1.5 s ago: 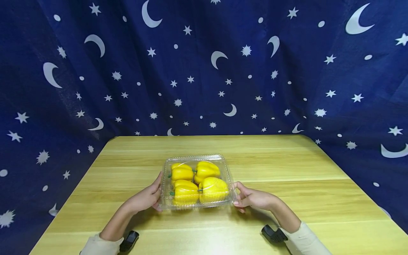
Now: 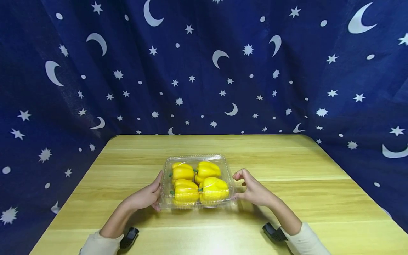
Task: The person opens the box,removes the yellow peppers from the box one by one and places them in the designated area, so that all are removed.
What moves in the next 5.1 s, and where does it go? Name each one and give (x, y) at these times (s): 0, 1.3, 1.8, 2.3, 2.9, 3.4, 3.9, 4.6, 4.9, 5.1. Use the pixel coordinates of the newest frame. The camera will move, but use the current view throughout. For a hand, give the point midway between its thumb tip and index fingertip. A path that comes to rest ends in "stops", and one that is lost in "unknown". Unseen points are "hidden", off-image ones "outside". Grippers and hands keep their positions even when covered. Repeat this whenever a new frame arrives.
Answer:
left hand: (164, 181) (163, 179) (163, 181) (162, 185) (163, 186) (163, 186) (164, 192) (168, 191) (168, 193) (167, 195)
right hand: (239, 191) (234, 184) stops

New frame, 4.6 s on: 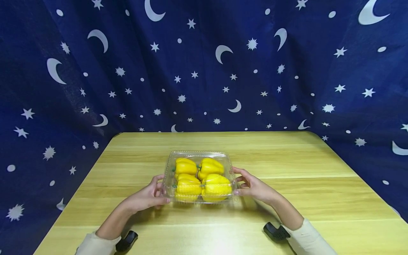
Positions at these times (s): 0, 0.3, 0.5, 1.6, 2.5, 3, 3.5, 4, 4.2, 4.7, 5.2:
clear plastic clamshell box: (200, 178) (200, 177) (200, 177) (199, 179) (199, 176) (199, 169) stops
left hand: (171, 189) (171, 191) (170, 193) (169, 198) (169, 185) stops
right hand: (237, 181) (237, 181) (237, 181) (237, 181) (240, 162) (239, 148) (233, 142) (232, 140) (232, 141) (231, 143) (231, 146)

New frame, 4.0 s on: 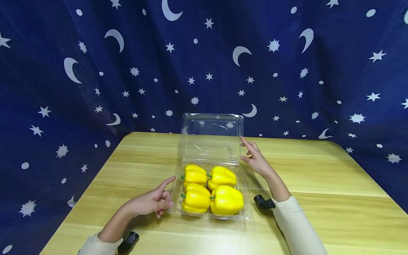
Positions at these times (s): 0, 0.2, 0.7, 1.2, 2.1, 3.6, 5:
yellow bell pepper: (222, 177) (222, 177) (222, 177) (222, 177) (222, 177) (220, 178) (225, 169)
right hand: (246, 147) (246, 147) (245, 150) (244, 153) (243, 155) (231, 179) (236, 169)

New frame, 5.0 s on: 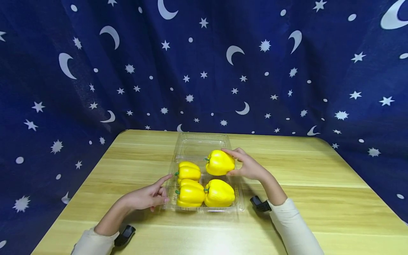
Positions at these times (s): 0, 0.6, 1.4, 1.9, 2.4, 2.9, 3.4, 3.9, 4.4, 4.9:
yellow bell pepper: (220, 163) (235, 155) (249, 156) (250, 160) stops
right hand: (230, 164) (245, 154) (260, 155) (260, 159) (261, 160) (262, 160) (265, 157) (256, 154) (241, 175) (229, 189)

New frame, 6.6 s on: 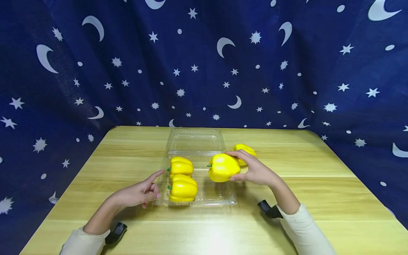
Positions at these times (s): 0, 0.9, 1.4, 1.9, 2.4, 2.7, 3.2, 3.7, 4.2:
yellow bell pepper: (224, 168) (248, 152) (266, 148) (274, 151) (274, 154) stops
right hand: (233, 168) (259, 152) (277, 148) (285, 150) (285, 153) stops

